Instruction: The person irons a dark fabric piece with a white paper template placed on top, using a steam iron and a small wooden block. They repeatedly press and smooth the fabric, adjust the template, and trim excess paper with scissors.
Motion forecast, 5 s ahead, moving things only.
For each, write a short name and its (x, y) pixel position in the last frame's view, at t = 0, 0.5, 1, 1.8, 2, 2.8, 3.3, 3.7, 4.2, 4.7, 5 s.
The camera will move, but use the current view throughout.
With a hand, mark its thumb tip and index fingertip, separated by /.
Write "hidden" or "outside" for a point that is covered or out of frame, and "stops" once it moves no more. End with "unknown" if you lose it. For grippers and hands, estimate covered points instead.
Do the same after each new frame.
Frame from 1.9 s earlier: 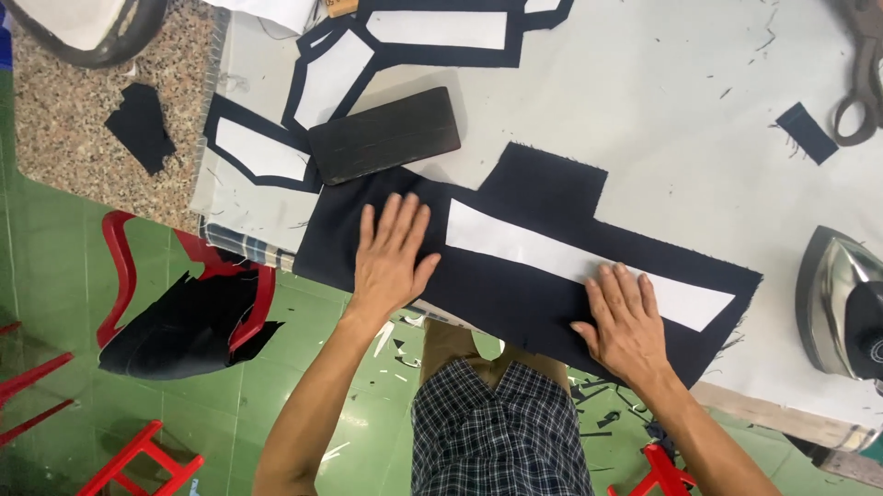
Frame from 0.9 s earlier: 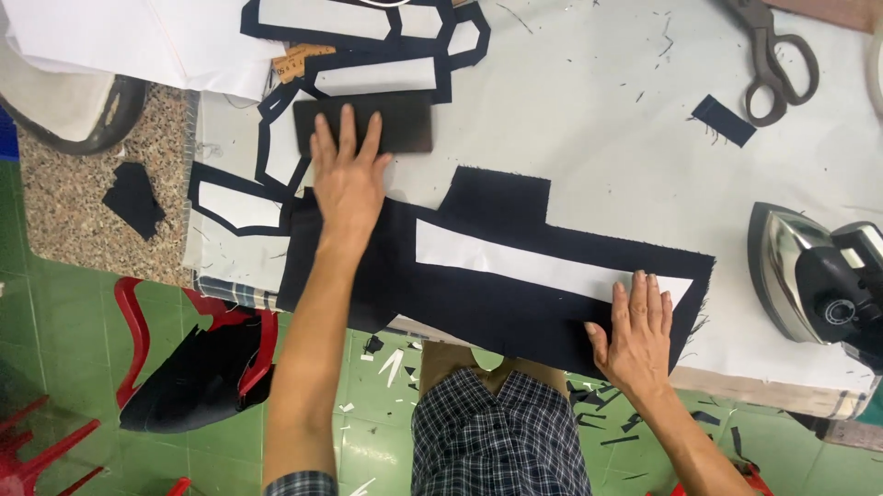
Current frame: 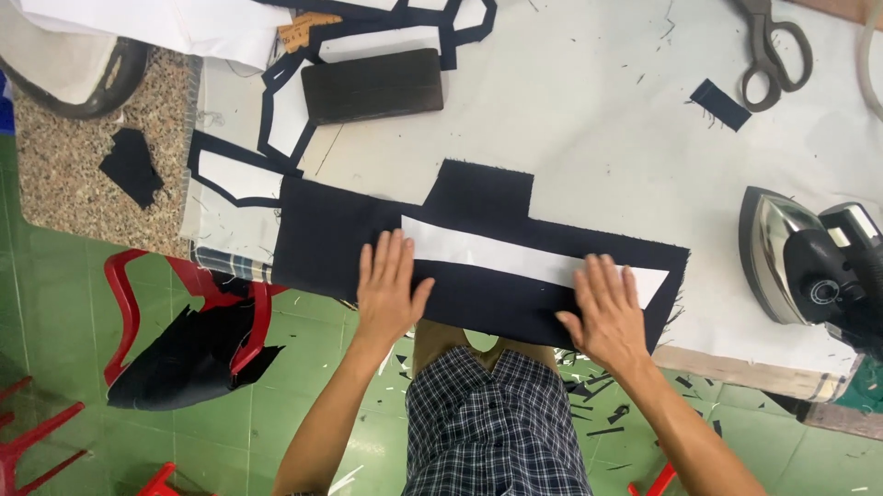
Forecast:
white paper template strip: (531, 263) (532, 262) (531, 261) (514, 268) (515, 268) (519, 268) (522, 265) (526, 259) (527, 266) (527, 262) (528, 258)
large dark fabric piece: (479, 273) (479, 268) (478, 272) (447, 274) (449, 276) (455, 275) (454, 275) (450, 272) (459, 273) (466, 270) (466, 268)
left hand: (435, 277)/(412, 240) (439, 285)/(425, 236) (402, 270)/(377, 229) (378, 246)/(370, 210) (380, 247)/(370, 210) (391, 255)/(371, 209) (391, 256)/(372, 210) (391, 256)/(372, 211) (390, 252)/(377, 211) (344, 249)/(329, 212) (362, 256)/(333, 214)
right hand: (555, 310)/(574, 269) (543, 321)/(546, 273) (539, 307)/(546, 277) (419, 238)/(424, 237) (400, 250)/(413, 234) (410, 227)/(425, 229) (437, 205)/(451, 213) (531, 181)/(537, 188) (533, 226)/(535, 230) (518, 297)/(528, 259) (529, 301)/(543, 261)

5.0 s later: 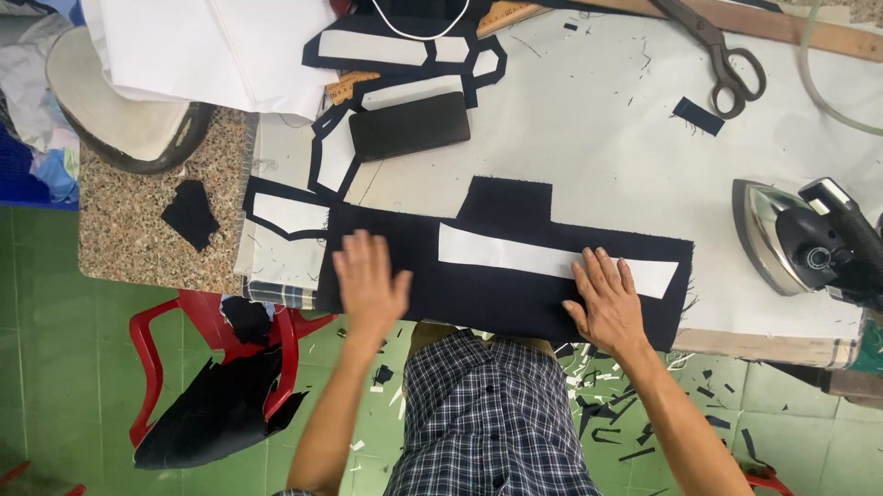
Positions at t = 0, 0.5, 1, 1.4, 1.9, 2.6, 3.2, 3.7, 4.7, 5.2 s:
white paper template strip: (556, 262) (559, 261) (557, 262) (554, 263) (549, 264) (555, 264) (547, 258) (540, 259) (525, 262) (506, 246)
left hand: (410, 272)/(382, 236) (476, 272)/(465, 235) (468, 271)/(449, 235) (452, 269)/(436, 235) (453, 259)/(443, 224) (411, 251)/(391, 222) (462, 250)/(449, 215) (478, 248)/(464, 213) (431, 265)/(424, 238) (412, 235)/(403, 221)
right hand: (563, 301)/(570, 263) (537, 296)/(538, 260) (535, 297)/(536, 261) (478, 283)/(482, 251) (462, 278)/(464, 243) (444, 268)/(453, 245) (543, 263)/(540, 262) outside (606, 279)/(636, 252) (674, 216)/(682, 195)

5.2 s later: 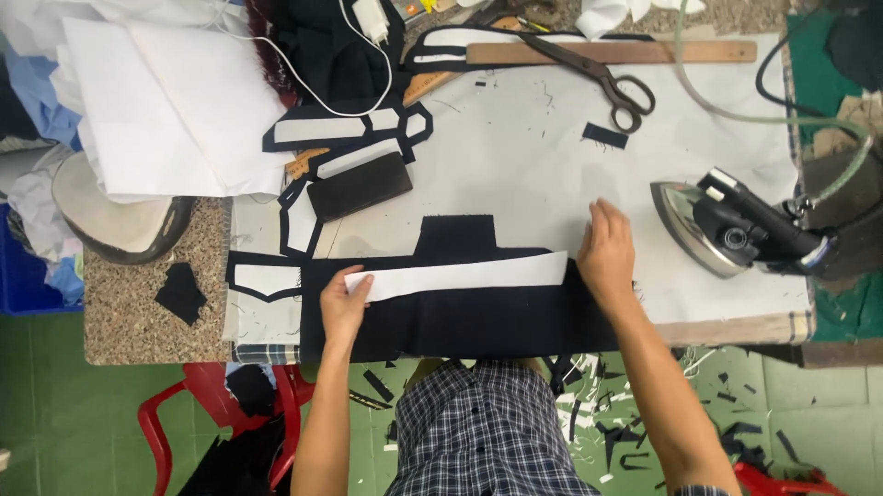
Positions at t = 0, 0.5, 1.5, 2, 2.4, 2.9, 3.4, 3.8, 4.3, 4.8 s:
white paper template strip: (458, 276) (438, 273) (428, 281) (428, 264) (428, 245) (374, 290) (342, 317) (332, 341) (245, 385) (279, 456)
large metal scissors: (596, 72) (584, 75) (438, 342) (446, 349) (496, 316) (449, 363) (406, 371) (368, 372) (340, 405) (355, 419)
left hand: (371, 280)/(363, 268) (403, 323)/(379, 306) (401, 314)/(383, 284) (466, 288)/(403, 243) (417, 248)/(413, 231) (363, 280)/(373, 258) (343, 302)/(328, 259) (331, 329)/(291, 282) (237, 373)/(197, 334) (277, 451)/(241, 416)
right hand: (593, 224)/(592, 206) (614, 118)/(609, 84) (452, 375)/(443, 377) (465, 386)/(450, 372) (505, 368)/(493, 347) (489, 398)/(469, 395) (451, 402)/(435, 404) (404, 401)/(407, 404) (390, 415)/(389, 421) (371, 439)/(377, 423)

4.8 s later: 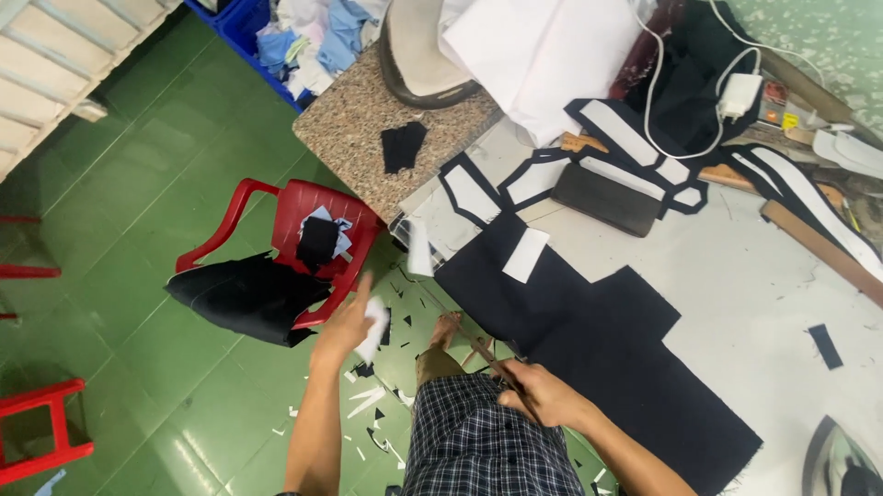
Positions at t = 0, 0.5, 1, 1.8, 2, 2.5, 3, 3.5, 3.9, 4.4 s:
white paper template strip: outside outside outside outside outside outside (849, 235) (589, 362) (557, 379) (636, 451)
large metal scissors: (502, 372) (698, 326) (737, 302) (740, 270) (741, 270) (750, 271) stops
small white paper cutout: (526, 255) (533, 253) (531, 249) (588, 244) (638, 248) (689, 186) stops
left hand: (371, 322)/(370, 273) (522, 272)/(510, 245) (529, 268)/(515, 250) (579, 245)/(579, 245) (644, 246)/(647, 242) (691, 224)/(703, 190) (667, 276)/(674, 262) (557, 301)/(563, 304) (512, 307)/(510, 306) (616, 446)/(626, 435)
right hand: (500, 398)/(488, 384) (660, 351)/(686, 353) (726, 349)/(739, 321) (751, 324)/(748, 289) (757, 328)/(749, 289) outside/(874, 283) (821, 260)/(841, 257) (611, 434)/(615, 429) (609, 465)/(607, 464) (647, 461)/(649, 461)

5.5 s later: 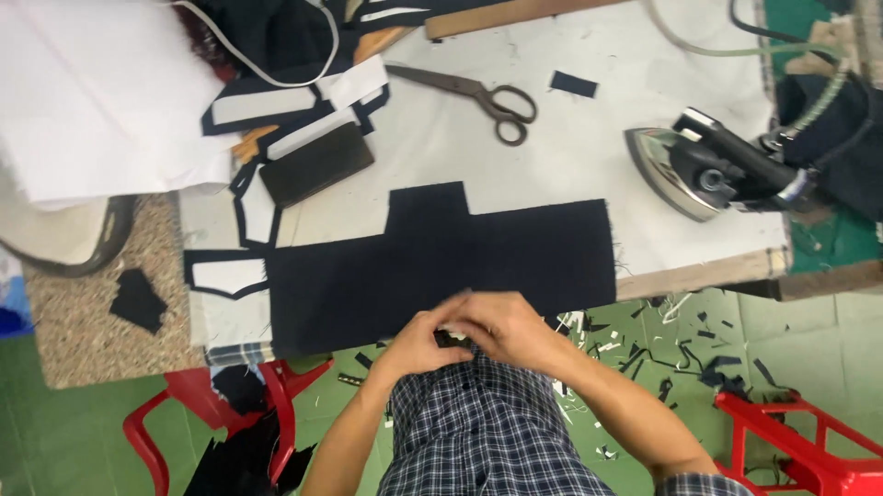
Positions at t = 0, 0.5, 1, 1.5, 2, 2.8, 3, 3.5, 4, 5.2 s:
white paper template strip: (455, 331) (472, 247) (474, 252) (477, 255) (478, 254) (482, 249) (481, 250) (486, 247) (486, 246) (466, 246)
steam iron: (706, 167) (706, 167) (706, 167) (706, 167) (706, 167) (706, 167) (706, 167) (706, 167) (706, 167) (596, 243)
left hand: (472, 357)/(469, 290) (378, 262)/(371, 242) (430, 296)/(405, 265) (433, 296)/(404, 264) (434, 296)/(408, 264) (462, 286)/(431, 256) (445, 284)/(417, 256) (449, 285)/(421, 257) (555, 287)/(536, 250) (531, 268)/(515, 221)
right hand: (447, 324)/(448, 327) (573, 228)/(590, 215) (543, 273)/(557, 242) (553, 276)/(561, 247) (589, 260)/(611, 236) (558, 274)/(562, 240) (560, 271)/(564, 239) (573, 263)/(582, 236) (743, 198)/(760, 161) (598, 198)/(621, 211)

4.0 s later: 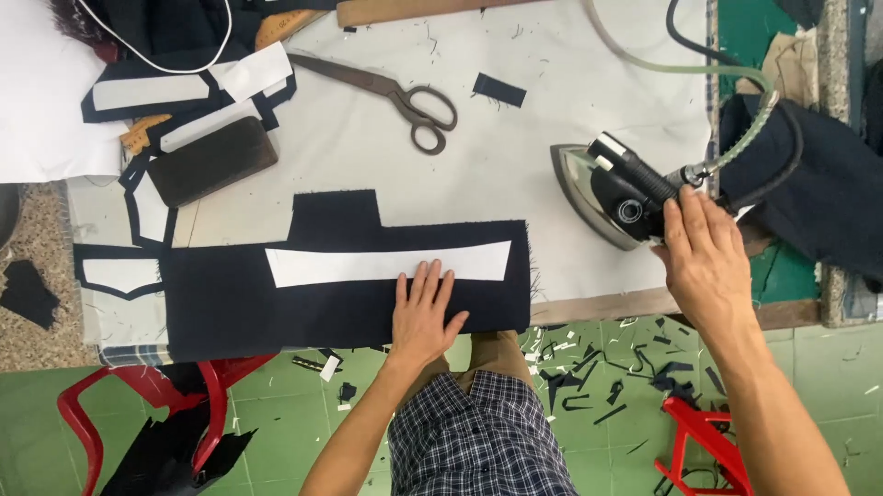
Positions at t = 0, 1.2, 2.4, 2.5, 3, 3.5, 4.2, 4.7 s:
white paper template strip: (389, 266) (365, 265) stops
large metal scissors: (390, 90) (390, 90) (390, 90) (390, 90) (390, 90) (387, 82) (395, 62) (395, 62)
steam iron: (629, 193) (512, 271) (526, 270) (527, 269) (524, 268) (521, 269) stops
left hand: (467, 311)/(451, 270) (441, 290)/(430, 238) (251, 169)/(211, 110) (247, 170)/(219, 120) (263, 160)/(238, 118) (416, 153)/(422, 96) (305, 152)/(267, 95) (248, 173)/(210, 133)
right hand: (655, 238)/(671, 203) (498, 229)/(528, 242) (513, 226)/(544, 243) (514, 228)/(544, 243) (513, 226)/(542, 235) (509, 230)/(536, 243) (507, 230)/(533, 248) (506, 232)/(532, 249)

